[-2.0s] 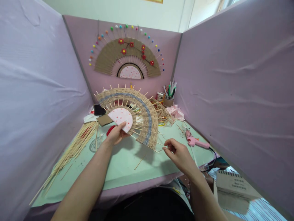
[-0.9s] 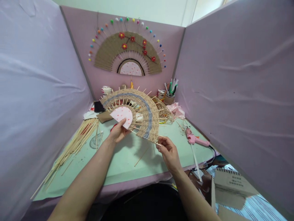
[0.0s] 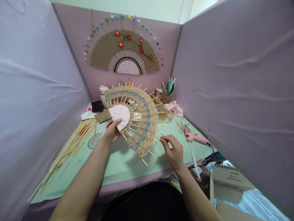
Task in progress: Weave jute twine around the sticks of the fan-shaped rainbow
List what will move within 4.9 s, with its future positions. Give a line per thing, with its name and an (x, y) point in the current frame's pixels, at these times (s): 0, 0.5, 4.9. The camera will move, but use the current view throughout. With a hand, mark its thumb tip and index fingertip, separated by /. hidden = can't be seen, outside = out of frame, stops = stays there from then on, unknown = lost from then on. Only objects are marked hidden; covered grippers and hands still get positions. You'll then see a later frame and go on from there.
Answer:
woven rainbow fan with blue stripe: (134, 114) (133, 113) (100, 118)
left hand: (122, 120)/(125, 116) (121, 120)/(124, 115) (93, 115)/(97, 118)

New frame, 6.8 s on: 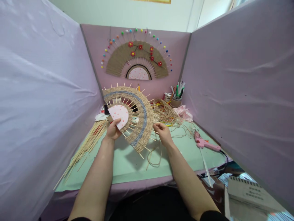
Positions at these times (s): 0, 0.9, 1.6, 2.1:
woven rainbow fan with blue stripe: (131, 114) (132, 119) (134, 121) (131, 120)
jute twine strand: (157, 150) (156, 140) (156, 140) (155, 138)
left hand: (121, 120)/(124, 114) (120, 123)/(125, 116) (115, 118)/(125, 116) (110, 115)/(124, 116)
right hand: (153, 125)/(154, 128) (162, 122)/(160, 124) (156, 124)/(155, 127) (155, 125)/(152, 125)

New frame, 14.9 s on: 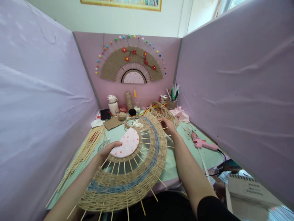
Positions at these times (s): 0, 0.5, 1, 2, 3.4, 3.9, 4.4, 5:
woven rainbow fan with blue stripe: (134, 161) (134, 162) (133, 156) (134, 150) (134, 143) (133, 141) (132, 137) (130, 135)
jute twine strand: (162, 122) (160, 122) (159, 120) (158, 121) (157, 120) (155, 122) (155, 121) (154, 124)
left hand: (123, 145)/(125, 145) (124, 149)/(128, 146) (125, 145)/(127, 144) (123, 140)/(127, 139) (122, 138)/(124, 136) (121, 137)/(124, 136) (119, 135)/(120, 133) (118, 134)/(119, 132)
right hand: (162, 117)/(157, 121) (160, 119)/(157, 122) (160, 118)/(159, 122) (161, 118)/(155, 122) (160, 118)/(155, 121) (158, 120)/(152, 121) stops

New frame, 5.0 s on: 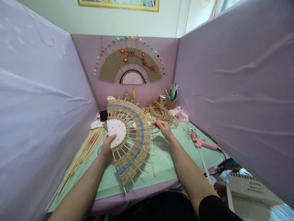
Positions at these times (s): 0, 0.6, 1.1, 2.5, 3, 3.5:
woven rainbow fan with blue stripe: (130, 136) (129, 133) (127, 131) (120, 125) (132, 118) (122, 118)
jute twine strand: (153, 124) (151, 125) (150, 125) (144, 128) (155, 123) (150, 121)
left hand: (117, 135)/(119, 133) (116, 134)/(118, 133) (115, 134)/(117, 131) (110, 132)/(111, 128) (128, 130)/(130, 125) (122, 129)/(124, 125)
right hand: (156, 121)/(152, 125) (154, 121)/(148, 126) (154, 122)/(148, 126) (146, 129)/(143, 129) (154, 120)/(155, 126) (153, 121)/(152, 124)

